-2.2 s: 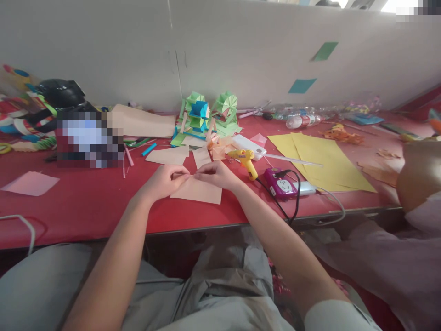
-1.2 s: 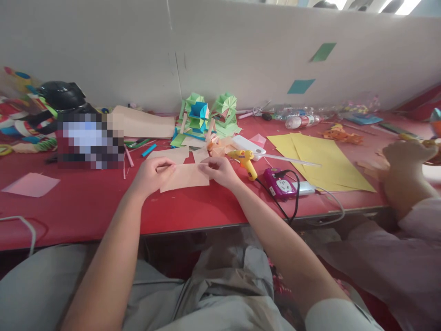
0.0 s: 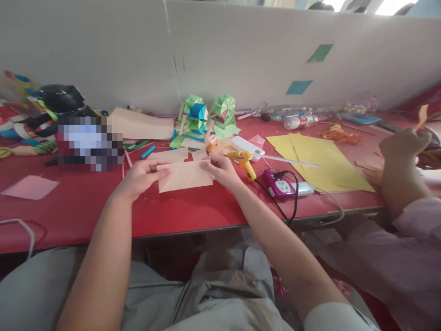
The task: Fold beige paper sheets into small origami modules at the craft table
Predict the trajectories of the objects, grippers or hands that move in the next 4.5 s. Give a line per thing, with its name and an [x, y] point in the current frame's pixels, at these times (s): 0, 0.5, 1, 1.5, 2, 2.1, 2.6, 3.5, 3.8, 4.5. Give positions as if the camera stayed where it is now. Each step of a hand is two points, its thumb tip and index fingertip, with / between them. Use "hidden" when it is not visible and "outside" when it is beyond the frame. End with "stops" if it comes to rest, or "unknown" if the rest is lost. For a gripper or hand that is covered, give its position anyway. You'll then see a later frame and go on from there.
beige paper sheet: [185, 176] [191, 181] [195, 180] [191, 180] stops
left hand: [173, 169]/[172, 163] [191, 172]/[189, 171] [192, 166]/[191, 163] [190, 167]/[187, 164] [189, 167]/[186, 166] [191, 170]/[184, 163] [188, 164]/[185, 163] [194, 172]/[194, 164] stops
right hand: [200, 162]/[201, 166] [199, 167]/[200, 162] [198, 165]/[199, 168] [195, 167]/[197, 169] [203, 170]/[190, 168] [202, 169]/[191, 166] [195, 169]/[194, 163] [192, 172]/[197, 169] stops

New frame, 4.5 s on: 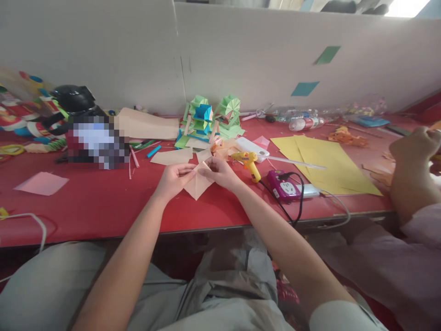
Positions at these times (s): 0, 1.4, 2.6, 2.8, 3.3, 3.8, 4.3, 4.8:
beige paper sheet: [198, 183] [198, 182] [198, 182] [200, 183] [201, 184] [198, 180] [195, 176] [195, 172]
left hand: [200, 171]/[198, 166] [200, 169]/[197, 167] [201, 170]/[199, 167] [203, 172]/[200, 169] [203, 173]/[201, 170] [199, 170]/[196, 166] [195, 166]/[191, 163] [193, 164]/[189, 163]
right hand: [197, 172]/[205, 169] [199, 167]/[202, 170] [199, 165]/[203, 170] [201, 162]/[204, 168] [202, 162]/[205, 168] [200, 162]/[205, 170] [201, 162]/[205, 168] [199, 169]/[204, 171]

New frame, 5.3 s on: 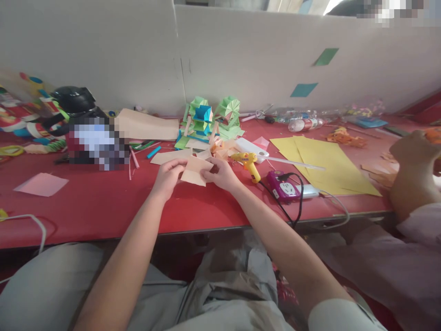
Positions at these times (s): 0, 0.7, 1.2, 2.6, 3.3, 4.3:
left hand: [187, 167]/[189, 163] [195, 166]/[191, 162] [199, 169]/[195, 162] [197, 165]/[194, 169] [195, 165]/[190, 170] [199, 165]/[200, 164]
right hand: [201, 173]/[203, 170] [203, 162]/[198, 167] [201, 164]/[203, 167] [202, 162]/[204, 165] [198, 167]/[204, 171] [192, 180]/[200, 166]

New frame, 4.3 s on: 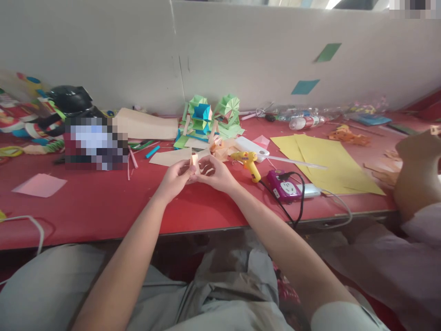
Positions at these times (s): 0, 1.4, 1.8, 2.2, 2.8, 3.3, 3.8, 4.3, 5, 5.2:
beige paper sheet: [194, 165] [197, 180] [197, 183] [196, 184] [193, 182] [191, 176] [204, 172] [200, 166] [200, 170] [200, 172]
left hand: [199, 165]/[199, 163] [200, 175]/[193, 162] [198, 173]/[196, 168] [198, 173]/[194, 169] [192, 163]/[190, 163] [185, 159]/[181, 160] [195, 168]/[197, 162] [195, 166]/[193, 165] [201, 171]/[200, 164] [202, 171]/[202, 167]
right hand: [191, 180]/[200, 166] [204, 162]/[207, 158] [205, 162]/[208, 163] [200, 164]/[204, 166] [191, 182]/[195, 176] [198, 168]/[204, 161] [205, 164]/[200, 160] [202, 164]/[213, 145] [202, 165]/[203, 168] [199, 168]/[200, 169]

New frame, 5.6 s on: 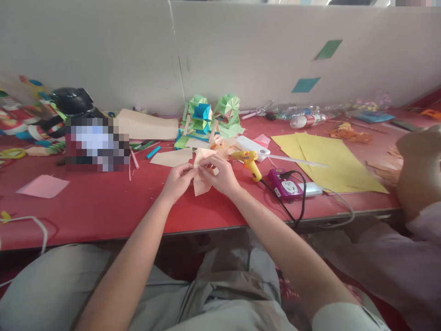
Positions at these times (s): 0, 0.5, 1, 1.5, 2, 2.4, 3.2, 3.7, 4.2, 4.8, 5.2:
beige paper sheet: [201, 173] [202, 175] [201, 175] [197, 165] [194, 162] [196, 165] [195, 173] [189, 168] [188, 167] [198, 174] [198, 177]
left hand: [201, 169]/[199, 173] [200, 169]/[198, 173] [201, 169]/[198, 173] [192, 164]/[191, 167] [190, 161]/[187, 166] [189, 162]/[188, 166] [195, 166]/[192, 163] [189, 165]/[189, 164] [187, 162]/[185, 164] [185, 160]/[189, 160] [197, 168]/[195, 163]
right hand: [201, 167]/[201, 170] [200, 169]/[200, 172] [200, 170]/[200, 172] [197, 172]/[190, 171] [200, 166]/[197, 161] [198, 166]/[205, 173] [195, 169]/[205, 177] [197, 171]/[205, 177] [198, 170]/[201, 171] [203, 162]/[203, 160] [201, 166]/[199, 165]

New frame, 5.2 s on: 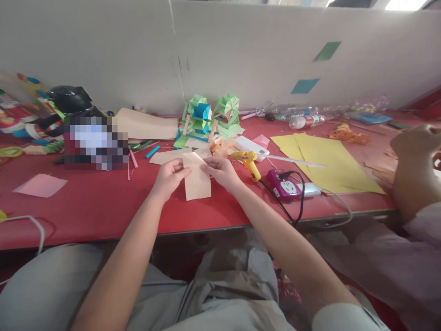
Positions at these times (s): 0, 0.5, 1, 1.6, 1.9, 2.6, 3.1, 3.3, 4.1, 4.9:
left hand: [197, 168]/[194, 163] [189, 162]/[187, 162] [192, 163]/[189, 158] [201, 168]/[200, 162] [201, 170]/[198, 166] [195, 169]/[194, 165] [191, 174]/[195, 166] [192, 173]/[195, 166] [198, 169]/[195, 164] [195, 167]/[189, 164]
right hand: [200, 165]/[199, 164] [204, 169]/[193, 167] [202, 170]/[194, 167] [197, 168]/[198, 170] [200, 164]/[203, 169] [194, 175]/[194, 175] [197, 170]/[198, 173] [197, 169]/[197, 174] [201, 164]/[203, 165] [201, 162]/[201, 165]

